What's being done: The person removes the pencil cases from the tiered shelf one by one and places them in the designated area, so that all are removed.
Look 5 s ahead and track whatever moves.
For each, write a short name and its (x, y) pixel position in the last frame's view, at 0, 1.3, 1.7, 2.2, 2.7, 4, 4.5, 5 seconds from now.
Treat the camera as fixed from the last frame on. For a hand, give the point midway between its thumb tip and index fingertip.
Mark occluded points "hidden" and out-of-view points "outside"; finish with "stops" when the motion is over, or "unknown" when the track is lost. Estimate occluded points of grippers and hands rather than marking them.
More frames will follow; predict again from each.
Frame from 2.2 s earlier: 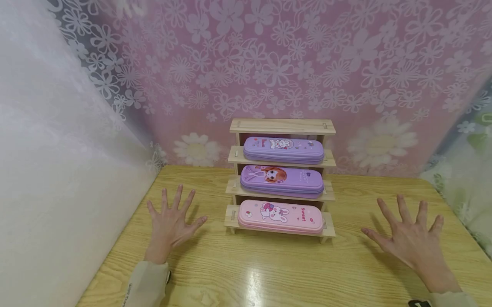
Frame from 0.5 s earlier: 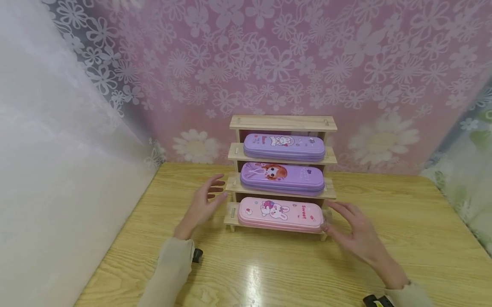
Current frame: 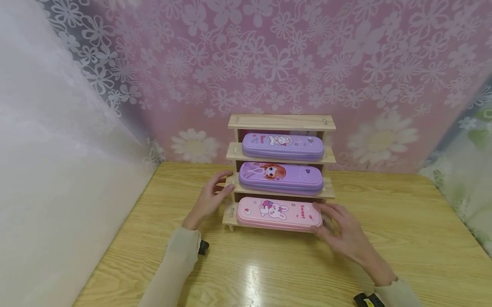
pink bunny pencil case: (279, 213) (286, 216) (295, 219) (308, 222) (325, 223) (385, 227) (394, 211) (387, 201)
right hand: (318, 217) (315, 219) (324, 225) (337, 227) (356, 228) (418, 236) (425, 226) (414, 221)

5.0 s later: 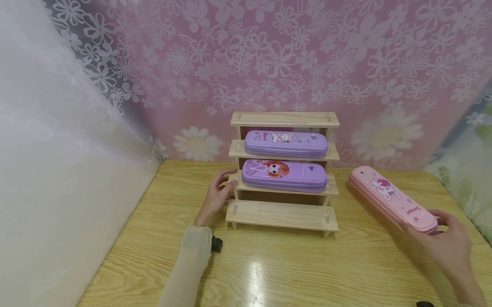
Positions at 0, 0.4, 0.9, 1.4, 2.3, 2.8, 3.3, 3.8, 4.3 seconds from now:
pink bunny pencil case: (391, 199) (375, 197) (362, 194) (360, 195) (353, 190) stops
right hand: (419, 218) (401, 214) (384, 213) (378, 212) (376, 205) (358, 194) (336, 182) (320, 174) (313, 181)

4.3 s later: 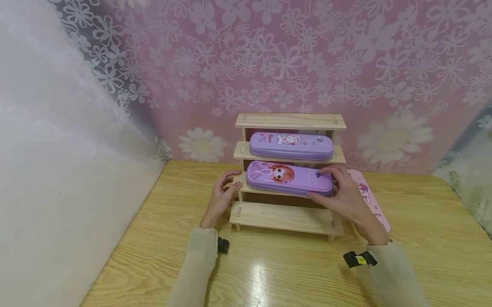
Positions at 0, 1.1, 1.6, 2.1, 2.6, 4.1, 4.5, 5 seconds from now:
purple pencil case with red-haired girl: (290, 179) (308, 193) (326, 199) (352, 203) (380, 205) (413, 198) (406, 200) (400, 202)
right hand: (318, 184) (331, 205) (350, 215) (377, 219) (405, 223) (427, 214) (424, 213) (419, 215)

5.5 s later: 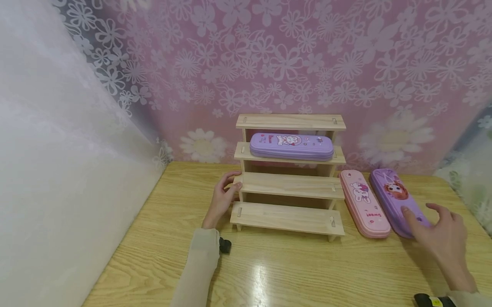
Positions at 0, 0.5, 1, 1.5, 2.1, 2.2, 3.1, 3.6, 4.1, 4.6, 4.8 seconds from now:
lavender bunny pencil case: (291, 146) (291, 146) (291, 146) (291, 146) (292, 146) (292, 146) (292, 149) (292, 151) (291, 156) (299, 163) (306, 166)
right hand: (421, 208) (395, 183) (367, 164) (341, 154) (323, 148) (322, 148) (321, 154) (314, 159) (315, 168) (323, 177) (329, 180)

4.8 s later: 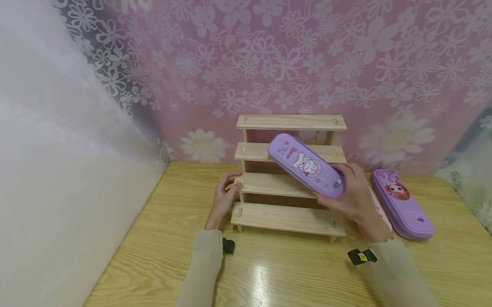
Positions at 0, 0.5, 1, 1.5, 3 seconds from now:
lavender bunny pencil case: (307, 166) (337, 166) (364, 167) (394, 174) (447, 199)
right hand: (330, 180) (356, 185) (380, 187) (408, 193) (462, 211)

